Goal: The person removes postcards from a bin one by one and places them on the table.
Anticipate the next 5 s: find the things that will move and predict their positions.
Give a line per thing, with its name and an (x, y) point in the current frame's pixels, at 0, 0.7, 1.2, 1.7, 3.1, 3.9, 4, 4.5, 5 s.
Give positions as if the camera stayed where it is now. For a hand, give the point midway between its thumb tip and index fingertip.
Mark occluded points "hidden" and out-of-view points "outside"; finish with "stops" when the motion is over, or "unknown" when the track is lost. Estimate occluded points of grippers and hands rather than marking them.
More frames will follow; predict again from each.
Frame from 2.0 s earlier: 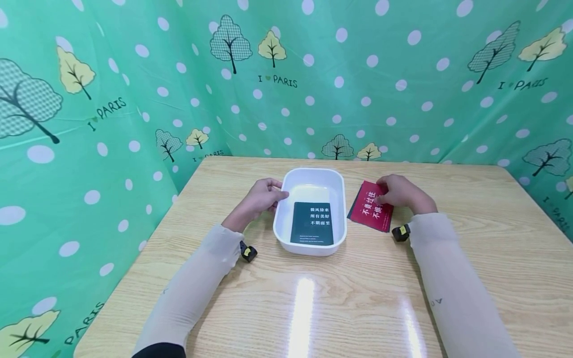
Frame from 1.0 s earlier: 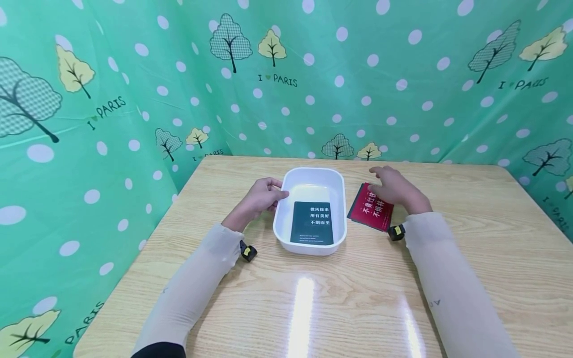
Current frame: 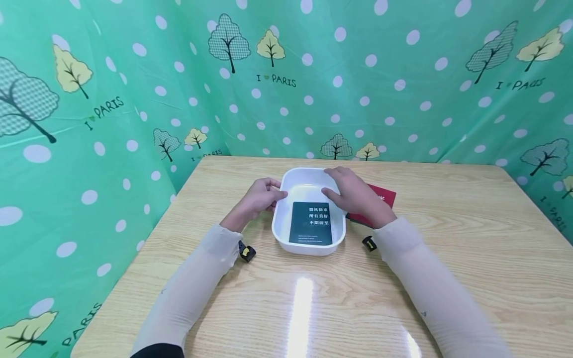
dark green postcard with three text lines: (311, 223) (311, 223) (311, 223) (311, 222) (311, 217) (318, 208) (318, 206) (325, 190) (340, 177)
right hand: (320, 183) (307, 203) (307, 211) (308, 218) (307, 210) (314, 184) (315, 182) (327, 165) (348, 149)

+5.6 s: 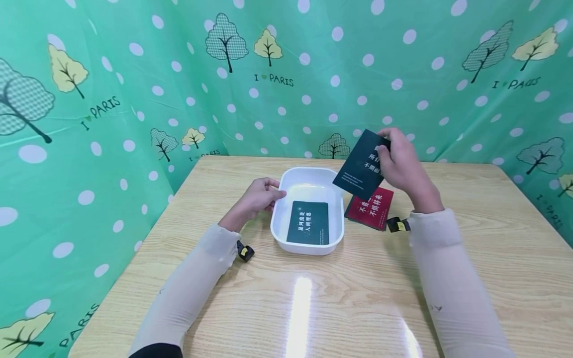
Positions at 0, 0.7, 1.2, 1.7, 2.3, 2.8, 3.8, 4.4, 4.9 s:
dark green postcard with three text lines: (364, 165) (374, 177) (371, 190) (369, 198) (368, 202) stops
right hand: (378, 137) (388, 148) (379, 163) (374, 172) (370, 184) (369, 189) (365, 180) (327, 175) (312, 190)

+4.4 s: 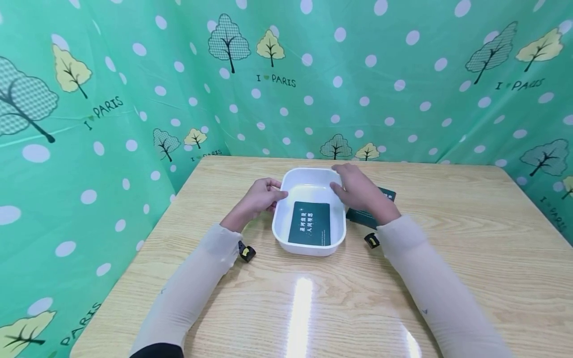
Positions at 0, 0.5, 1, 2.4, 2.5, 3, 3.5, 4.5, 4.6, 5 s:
dark green postcard with two bold text lines: (310, 223) (310, 223) (310, 223) (310, 221) (310, 220) (310, 216) (313, 213) (352, 171) (359, 169) (379, 173)
right hand: (329, 176) (314, 191) (307, 206) (307, 213) (306, 213) (308, 199) (312, 185) (369, 140) (377, 138) (397, 142)

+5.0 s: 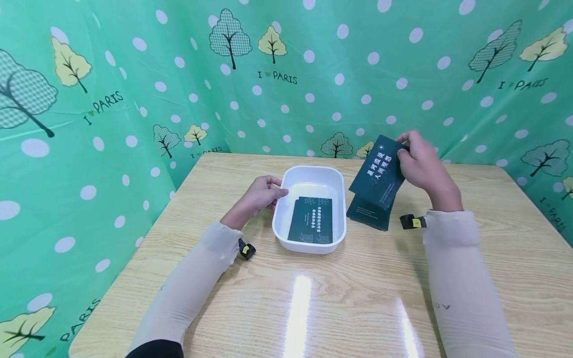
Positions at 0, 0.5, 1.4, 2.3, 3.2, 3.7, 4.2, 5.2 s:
dark green postcard with two bold text lines: (381, 172) (377, 187) (372, 199) stops
right hand: (399, 141) (390, 157) (376, 173) (370, 186) (370, 189) (365, 180) (344, 170) (313, 189)

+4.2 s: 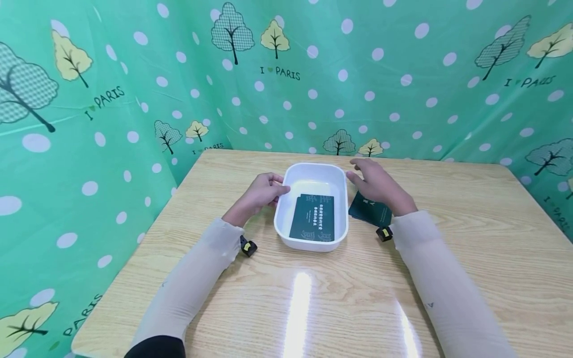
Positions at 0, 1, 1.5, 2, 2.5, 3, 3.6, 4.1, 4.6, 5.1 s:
dark green postcard with patterned corners: (313, 218) (313, 218) (313, 218) (313, 218) (314, 218) (313, 216) (313, 213) (313, 212) (312, 211) (314, 202)
right hand: (347, 168) (315, 187) (308, 200) (308, 207) (309, 211) (307, 209) (306, 200) (308, 194) (310, 185) (316, 172)

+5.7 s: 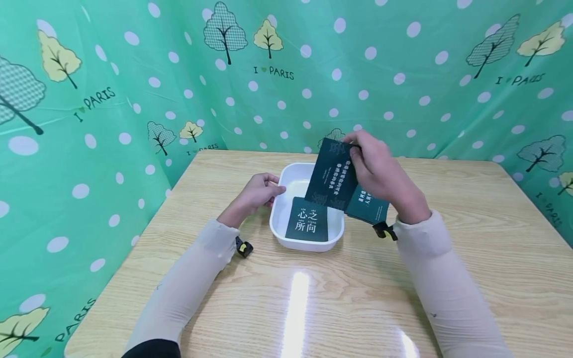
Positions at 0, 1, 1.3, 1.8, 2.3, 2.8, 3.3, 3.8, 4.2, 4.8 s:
dark green postcard with patterned corners: (333, 174) (381, 162) (380, 170) (374, 186) (372, 192) (371, 196) (369, 198) (369, 200) stops
right hand: (346, 144) (401, 133) (399, 141) (389, 158) (374, 172) (374, 181) (372, 183) (371, 186) (370, 189) (366, 176)

